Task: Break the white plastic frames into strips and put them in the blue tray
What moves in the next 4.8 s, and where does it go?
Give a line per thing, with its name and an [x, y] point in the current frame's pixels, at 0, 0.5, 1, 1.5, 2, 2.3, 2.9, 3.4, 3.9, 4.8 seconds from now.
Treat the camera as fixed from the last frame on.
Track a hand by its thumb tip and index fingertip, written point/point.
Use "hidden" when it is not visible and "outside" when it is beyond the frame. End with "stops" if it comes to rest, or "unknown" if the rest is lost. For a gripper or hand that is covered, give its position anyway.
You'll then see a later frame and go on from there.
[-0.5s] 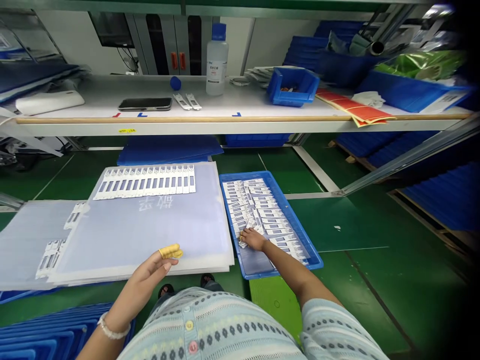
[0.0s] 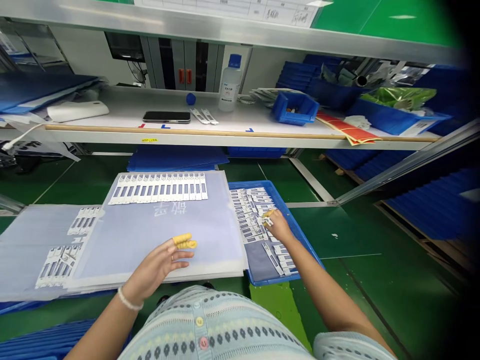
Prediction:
white plastic frame: [267, 220] [183, 257] [162, 241] [152, 236] [152, 224] [166, 223] [147, 243] [148, 257] [139, 246] [213, 184]
white plastic frame: hidden [174, 249] [165, 237] [161, 228] [158, 240] [154, 237] [152, 245] [150, 257] [150, 262] [160, 244]
white plastic frame: hidden [165, 224] [147, 220] [144, 221] [138, 224] [133, 222] [134, 223] [132, 230] [132, 235] [145, 238]
left hand: [178, 242]/[191, 236] [172, 217]/[191, 215] [159, 219]/[168, 206] [149, 212]/[166, 206] [154, 226]/[156, 200] [152, 224]/[151, 197] [152, 231]/[157, 199] [150, 243]/[157, 204] [154, 248]/[162, 212] [159, 239]/[159, 223]
right hand: [263, 223]/[258, 221] [186, 245]/[167, 250] [177, 253]/[174, 227] [159, 270]/[165, 245] [191, 248]/[181, 233] [187, 250]/[193, 262] [171, 291]/[181, 296] [177, 318]/[185, 299] [170, 310]/[157, 294] [212, 203]/[210, 194]

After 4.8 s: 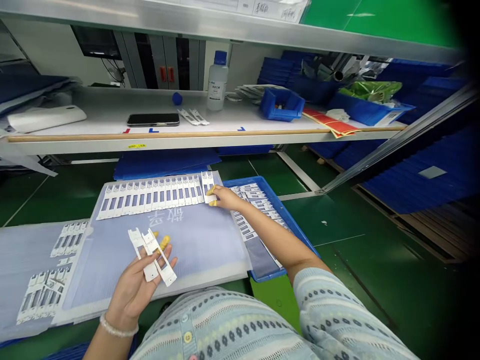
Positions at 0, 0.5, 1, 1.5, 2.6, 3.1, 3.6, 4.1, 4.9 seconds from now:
white plastic frame: [160, 258] [157, 261] [150, 254] [139, 255] [150, 244] [147, 263] [147, 273] [164, 279] [209, 185]
white plastic frame: [143, 254] [138, 258] [131, 252] [122, 237] [133, 244] [139, 263] [137, 272] [155, 275] [165, 256]
left hand: [158, 253]/[156, 235] [155, 256]/[152, 237] [146, 249]/[145, 232] [126, 232]/[141, 214] [139, 242]/[144, 213] [139, 264]/[158, 229] [138, 278]/[157, 234] [159, 283]/[173, 235] [170, 252]/[166, 230]
right hand: [209, 206]/[206, 197] [210, 203]/[206, 195] [199, 218]/[194, 206] [163, 288]/[158, 265] [177, 283]/[170, 274] [180, 309]/[157, 272] [185, 315]/[166, 256] [202, 329]/[179, 282] [212, 209]/[203, 202]

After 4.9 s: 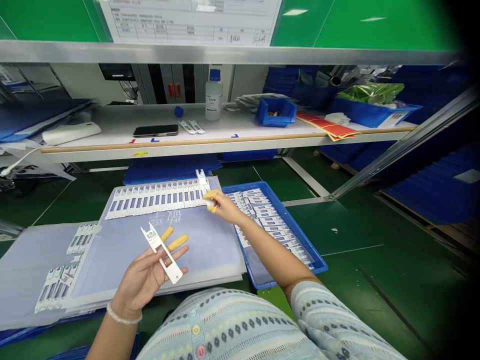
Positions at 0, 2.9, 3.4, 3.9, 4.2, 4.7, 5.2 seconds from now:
white plastic frame: [162, 253] [130, 217] stops
pair of white plastic frames: hidden [259, 227] [247, 231] [246, 234] [251, 227] [243, 236] [249, 223]
right hand: [208, 211]/[200, 204] [259, 235]/[257, 228] [251, 242]/[244, 233] [251, 239]/[246, 228] [252, 231]/[249, 224] [246, 246]/[242, 231] [251, 232]/[250, 221]

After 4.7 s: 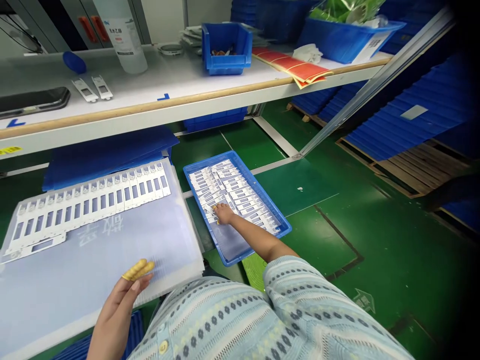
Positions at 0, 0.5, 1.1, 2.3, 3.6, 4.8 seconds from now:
pair of white plastic frames: [215, 214] [218, 202] [93, 296] outside outside [10, 297]
pair of white plastic frames: hidden hidden [91, 265] outside outside outside
left hand: [137, 275]/[141, 264] [140, 271]/[149, 257] [101, 258]/[111, 252] outside outside [8, 304]/[46, 248]
right hand: [219, 223]/[215, 209] [221, 211]/[220, 199] [115, 264]/[86, 273] [32, 331]/[45, 279] outside [55, 303]/[43, 284]

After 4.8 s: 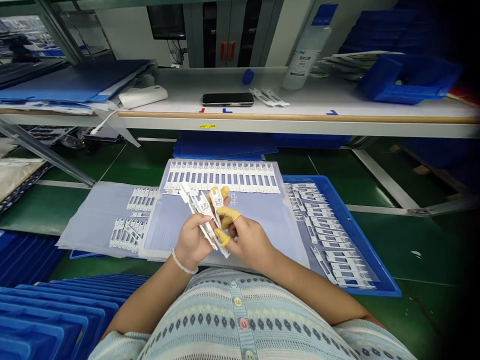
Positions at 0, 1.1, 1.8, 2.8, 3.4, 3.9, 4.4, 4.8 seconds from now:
pair of white plastic frames: [218, 212] [211, 225] [213, 195] [225, 195] stops
pair of white plastic frames: [198, 214] [166, 242] [165, 238] [188, 205] [198, 213] [203, 218] [201, 218] [207, 221]
left hand: [212, 216]/[218, 192] [179, 237]/[174, 224] [174, 232]/[174, 226] [187, 201]/[183, 192] [183, 211]/[191, 188] [189, 214]/[199, 190] [186, 213]/[199, 192] [194, 221]/[204, 196]
right hand: [219, 231]/[216, 214] [222, 230]/[220, 225] [222, 199]/[220, 196] [207, 232]/[201, 207] [223, 259]/[213, 210] [225, 266]/[216, 213] [237, 242]/[229, 226] [227, 247]/[219, 234]

